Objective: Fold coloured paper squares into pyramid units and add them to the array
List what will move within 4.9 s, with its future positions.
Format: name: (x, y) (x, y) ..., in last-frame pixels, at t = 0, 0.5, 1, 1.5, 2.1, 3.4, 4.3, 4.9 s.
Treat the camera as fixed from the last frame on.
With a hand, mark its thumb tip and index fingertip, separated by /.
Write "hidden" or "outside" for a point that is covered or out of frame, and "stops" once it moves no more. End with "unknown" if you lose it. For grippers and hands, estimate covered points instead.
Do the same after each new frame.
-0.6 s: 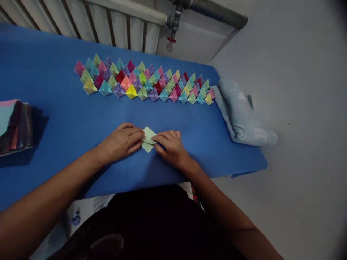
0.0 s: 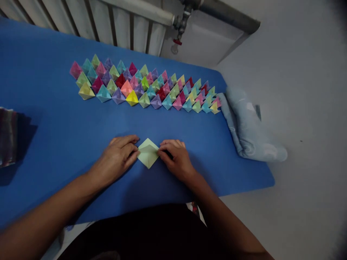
left hand: (139, 150)/(139, 151) (139, 148)/(136, 151) (138, 147)/(137, 149) (131, 157)/(147, 153) (137, 158)/(141, 155) (138, 151)/(138, 152) (137, 147)/(134, 148) (135, 155)/(146, 153)
right hand: (158, 150)/(157, 152) (158, 147)/(159, 151) (158, 147)/(161, 151) (160, 147)/(162, 150) (156, 155)/(148, 153) (147, 150)/(146, 150) (147, 148)/(147, 148) (146, 149)/(144, 140)

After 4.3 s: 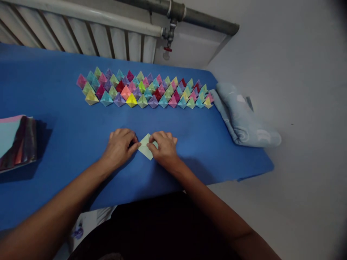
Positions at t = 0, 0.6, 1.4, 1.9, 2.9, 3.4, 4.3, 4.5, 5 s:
light green folded origami paper: (147, 147) (148, 148) (150, 145) (154, 140) (156, 145) (155, 156) (155, 151) stops
left hand: (140, 142)/(136, 144) (138, 149)/(148, 146) (143, 141)/(147, 139) (153, 148)/(149, 143) (152, 147)/(151, 149) (148, 157)/(151, 157) (148, 151)/(145, 154) (148, 150)/(144, 153) (149, 148)/(141, 153)
right hand: (149, 142)/(148, 143) (147, 143)/(145, 136) (170, 144)/(166, 135) (161, 148)/(159, 147) (159, 147)/(157, 149) (159, 157)/(152, 155) (162, 154)/(162, 158) (162, 153)/(163, 158) (162, 152)/(166, 159)

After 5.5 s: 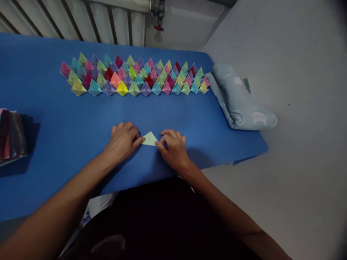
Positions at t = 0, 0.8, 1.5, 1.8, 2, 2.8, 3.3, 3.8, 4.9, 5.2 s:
light green folded origami paper: (150, 139) (150, 138) (148, 140) (149, 138) (148, 138) (152, 141) (155, 136) (137, 102) (132, 110) (138, 113)
left hand: (144, 137)/(136, 141) (143, 145)/(150, 142) (126, 152)/(136, 144) (144, 154)/(148, 142) (149, 155)/(151, 143) (147, 142)/(151, 140) (147, 134)/(147, 137) (140, 104)/(141, 106) (132, 108)/(131, 113) (135, 111)/(136, 107)
right hand: (158, 141)/(161, 147) (154, 148)/(150, 139) (149, 153)/(147, 140) (149, 153)/(146, 140) (149, 152)/(146, 140) (171, 135)/(166, 132) (173, 134)/(168, 132) (146, 99)/(146, 92) (134, 108)/(135, 104) (142, 110)/(136, 107)

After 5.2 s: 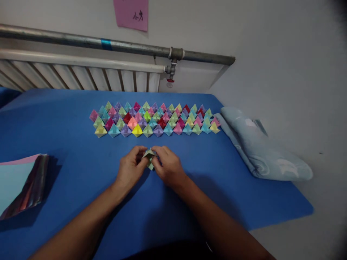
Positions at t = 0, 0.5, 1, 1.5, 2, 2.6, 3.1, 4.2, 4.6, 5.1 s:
light green folded origami paper: (150, 158) (150, 155) (148, 154) (150, 157) (149, 161) (150, 165) (145, 158) (141, 156) (147, 170) (153, 203)
left hand: (148, 157)/(148, 152) (148, 155)/(145, 153) (149, 153)/(143, 147) (150, 153)/(148, 149) (149, 152)/(148, 155) (149, 156)/(150, 157) (143, 149)/(141, 152) (140, 147)/(137, 151) (148, 158)/(144, 162) (157, 191)/(156, 195)
right hand: (154, 156)/(149, 153) (156, 154)/(150, 152) (155, 159)/(149, 156) (153, 152)/(153, 153) (152, 153)/(152, 156) (152, 155)/(152, 160) (144, 162)/(148, 165) (142, 164)/(148, 169) (151, 163)/(152, 157) (153, 194)/(153, 183)

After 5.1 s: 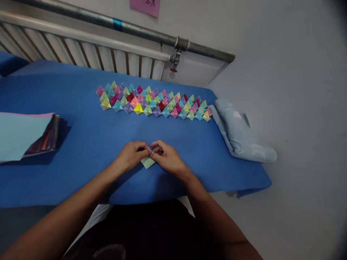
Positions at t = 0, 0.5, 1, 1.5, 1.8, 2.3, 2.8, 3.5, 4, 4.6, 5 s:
left hand: (152, 151)/(151, 155) (147, 153)/(147, 158) (147, 154)/(146, 156) (144, 158)/(154, 157) (144, 160)/(153, 159) (139, 164)/(149, 161) (141, 168)/(147, 162) (142, 166)/(145, 163) stops
right hand: (149, 153)/(150, 147) (153, 161)/(147, 161) (151, 165)/(145, 161) (151, 165)/(146, 162) (152, 164)/(147, 163) (153, 164)/(145, 162) (152, 168)/(148, 164) (151, 166)/(149, 165) (154, 165)/(150, 164) stops

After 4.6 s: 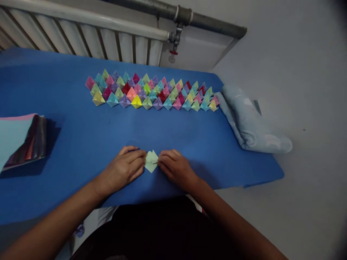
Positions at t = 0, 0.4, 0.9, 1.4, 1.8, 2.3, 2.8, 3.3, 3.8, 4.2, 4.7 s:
left hand: (145, 163)/(149, 161) (144, 165)/(151, 163) (145, 164)/(151, 164) (148, 165)/(154, 162) (151, 160)/(153, 157) (149, 153)/(154, 148) (149, 152)/(152, 143) (151, 157)/(155, 157) (149, 158)/(153, 157) (146, 156)/(145, 157) (135, 167)/(145, 162)
right hand: (158, 162)/(156, 163) (160, 163)/(154, 164) (160, 163)/(155, 162) (160, 162)/(158, 164) (159, 158)/(157, 162) (159, 157)/(159, 160) (159, 156)/(159, 160) (158, 157)/(160, 161) (161, 156)/(162, 159) (153, 156)/(153, 156) (150, 158)/(151, 156)

